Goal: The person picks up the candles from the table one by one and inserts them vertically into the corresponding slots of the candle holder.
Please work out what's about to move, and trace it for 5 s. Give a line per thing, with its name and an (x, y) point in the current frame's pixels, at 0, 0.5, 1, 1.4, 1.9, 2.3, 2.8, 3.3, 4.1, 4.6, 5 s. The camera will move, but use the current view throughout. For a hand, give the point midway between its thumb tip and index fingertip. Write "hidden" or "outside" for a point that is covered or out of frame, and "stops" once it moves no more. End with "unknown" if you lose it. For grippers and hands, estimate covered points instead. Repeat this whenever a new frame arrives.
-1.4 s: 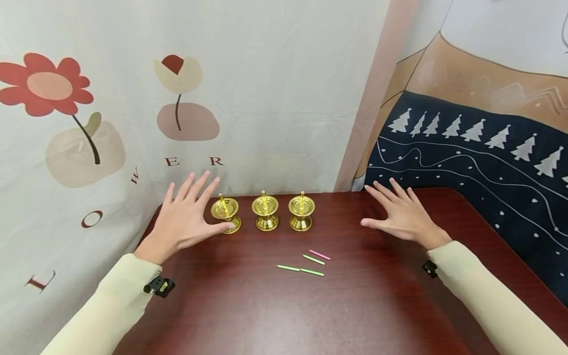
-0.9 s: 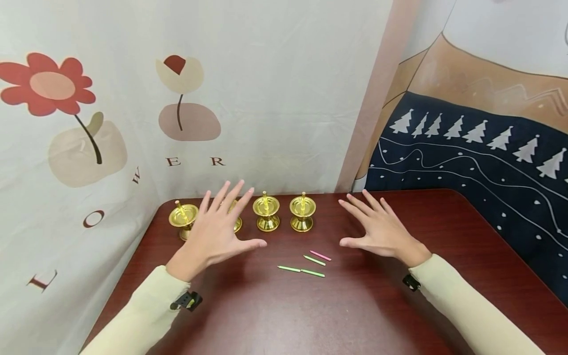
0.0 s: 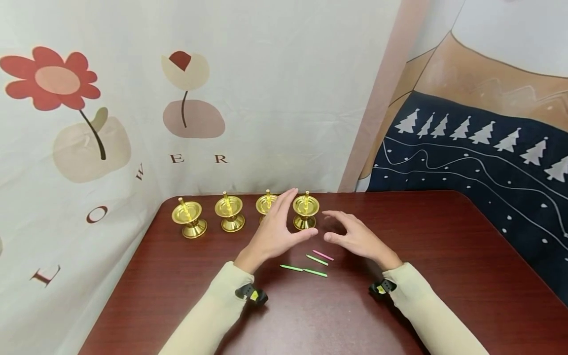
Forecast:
gold candle holder: (305, 212) (305, 212) (305, 212) (307, 212) (306, 211) (307, 212) (308, 213) (309, 214) (310, 215) (313, 215) (317, 218)
pink candle: (323, 255) (323, 255) (323, 255) (323, 255) (323, 255) (322, 253) (324, 253) (324, 253) (328, 248) (330, 235) (334, 224)
right hand: (315, 224) (316, 234) (317, 247) (319, 251) (321, 255) (323, 257) (325, 256) (324, 257) (331, 252) (332, 242) (332, 234)

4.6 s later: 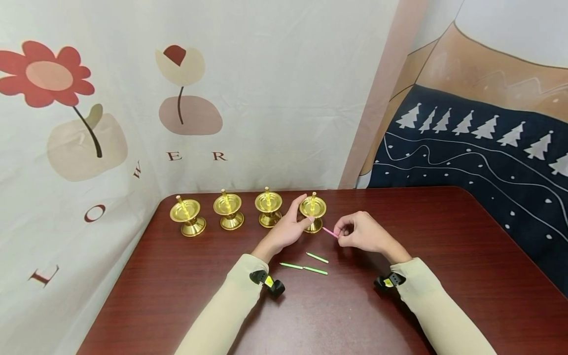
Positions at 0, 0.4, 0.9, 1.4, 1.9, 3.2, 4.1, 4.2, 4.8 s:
gold candle holder: (312, 213) (317, 216) (322, 221) (328, 227) (332, 230) stops
pink candle: (330, 233) (335, 222) (337, 211) (342, 202) (344, 200) (341, 201) stops
left hand: (302, 206) (306, 209) (314, 216) (319, 222) (324, 225) (324, 226) (316, 220) (313, 216) (260, 176)
right hand: (332, 240) (332, 231) (330, 221) (332, 211) (333, 208) (330, 209) (322, 217) (321, 221) (320, 227)

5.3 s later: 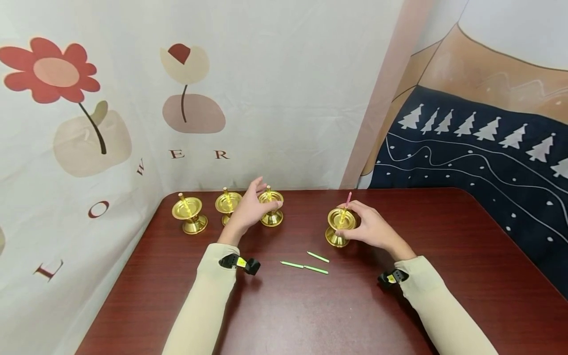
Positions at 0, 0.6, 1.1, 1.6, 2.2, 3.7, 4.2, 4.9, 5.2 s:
gold candle holder: (340, 227) (352, 221) (363, 218) (372, 215) stops
gold candle holder: (272, 208) (272, 208) (274, 209) (278, 211) (287, 213) (298, 217) stops
pink candle: (349, 198) (362, 194) (374, 190) (386, 188) stops
left hand: (263, 188) (265, 197) (269, 199) (273, 202) (283, 205) (294, 210) stops
right hand: (329, 221) (341, 216) (353, 212) (365, 208) (390, 188) (316, 259) (319, 260) stops

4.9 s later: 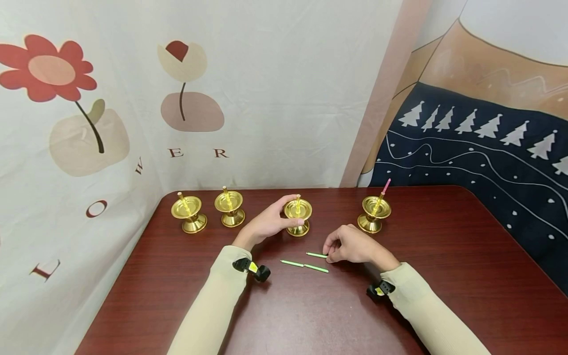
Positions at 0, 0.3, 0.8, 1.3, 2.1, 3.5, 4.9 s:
gold candle holder: (298, 216) (298, 216) (298, 216) (298, 217) (298, 217) (300, 217) (317, 224)
green candle: (317, 254) (317, 255) (317, 257) (317, 257) (317, 258) (323, 245) (334, 205)
left hand: (293, 209) (293, 209) (294, 209) (293, 209) (293, 209) (295, 209) (315, 216)
right hand: (320, 259) (321, 259) (321, 259) (323, 259) (323, 260) (327, 255) (328, 216)

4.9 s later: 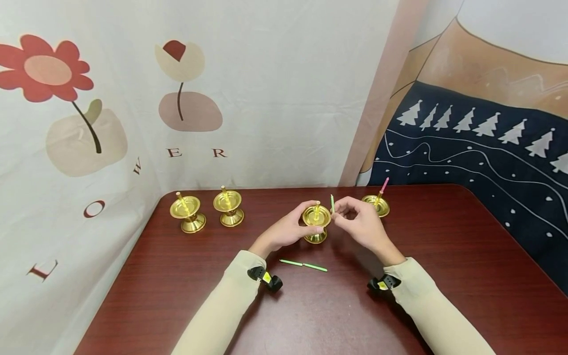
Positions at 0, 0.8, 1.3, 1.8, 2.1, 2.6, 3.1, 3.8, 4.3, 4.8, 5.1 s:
gold candle holder: (316, 223) (326, 230) (327, 231) (327, 231) (326, 230) (326, 231) (327, 230) (326, 231) (330, 226) (332, 221) (335, 218)
green candle: (332, 204) (337, 198) (335, 199) (335, 199) (334, 200) (333, 200) (332, 201) (330, 200) (335, 195) (339, 191) (342, 188)
left hand: (313, 216) (323, 223) (324, 223) (324, 224) (324, 224) (324, 224) (324, 224) (305, 215) (243, 171) (225, 188) (224, 194)
right hand: (326, 215) (325, 207) (323, 207) (324, 208) (324, 208) (324, 208) (324, 209) (314, 225) (320, 220) (324, 214) (329, 210)

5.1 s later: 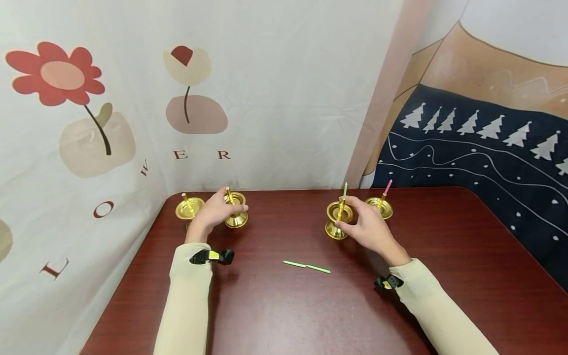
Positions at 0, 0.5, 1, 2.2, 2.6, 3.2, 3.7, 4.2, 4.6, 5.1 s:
gold candle holder: (235, 210) (243, 211) (257, 212) (287, 217) (292, 217) (295, 218) (297, 219) stops
left hand: (228, 196) (237, 198) (253, 202) (287, 211) (291, 211) (295, 212) stops
right hand: (332, 212) (335, 209) (337, 209) (339, 211) (321, 233) (317, 270) (318, 272) (320, 272) (324, 270) (326, 267)

